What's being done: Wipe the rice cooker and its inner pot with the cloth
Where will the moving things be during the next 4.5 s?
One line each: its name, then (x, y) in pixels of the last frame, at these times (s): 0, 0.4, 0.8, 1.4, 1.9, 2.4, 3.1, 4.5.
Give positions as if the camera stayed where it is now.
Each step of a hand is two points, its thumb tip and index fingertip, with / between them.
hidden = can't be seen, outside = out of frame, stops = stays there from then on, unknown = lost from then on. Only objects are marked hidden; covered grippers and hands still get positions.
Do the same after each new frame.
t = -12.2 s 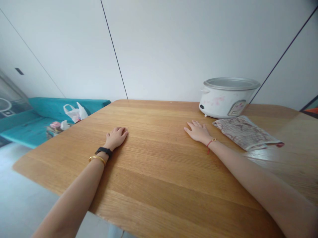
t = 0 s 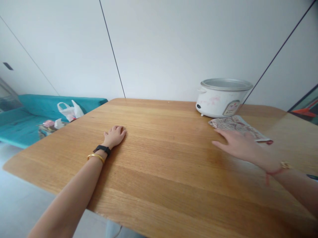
left hand: (125, 130)/(123, 128) (125, 130)/(124, 129) (127, 130)/(124, 130) (128, 129)/(116, 119) (128, 130)/(122, 119) (128, 130)/(119, 119) (128, 130)/(123, 124) (128, 130)/(128, 128)

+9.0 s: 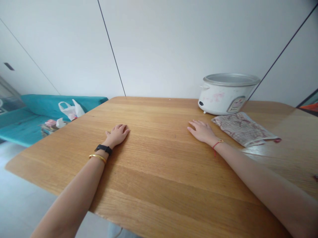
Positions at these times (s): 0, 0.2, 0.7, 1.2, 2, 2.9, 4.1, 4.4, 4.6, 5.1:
left hand: (129, 128)/(128, 126) (129, 128)/(127, 126) (129, 128)/(128, 126) (129, 129)/(127, 126) (129, 128)/(128, 126) (129, 129)/(120, 117) (129, 128)/(129, 125) (129, 128)/(126, 120) (129, 128)/(129, 126) (129, 128)/(128, 124)

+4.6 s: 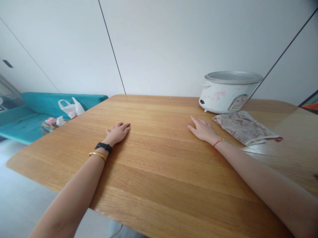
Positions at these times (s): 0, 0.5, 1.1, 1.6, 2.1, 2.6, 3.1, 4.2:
white rice cooker with inner pot: (229, 93) (229, 93) (229, 93) (229, 93) (229, 93) (229, 93) (220, 95) (145, 100)
left hand: (129, 126)/(129, 124) (129, 126)/(128, 122) (129, 126)/(128, 123) (129, 126)/(127, 122) (129, 126)/(128, 124) (129, 127)/(129, 124) (129, 126)/(129, 124) (145, 101)/(146, 90)
right hand: (189, 126)/(191, 118) (189, 126)/(191, 118) (189, 126)/(193, 115) (189, 126)/(191, 118) (189, 126)/(190, 122) (207, 103)/(210, 88) (205, 93)/(214, 87) (172, 129)/(172, 121)

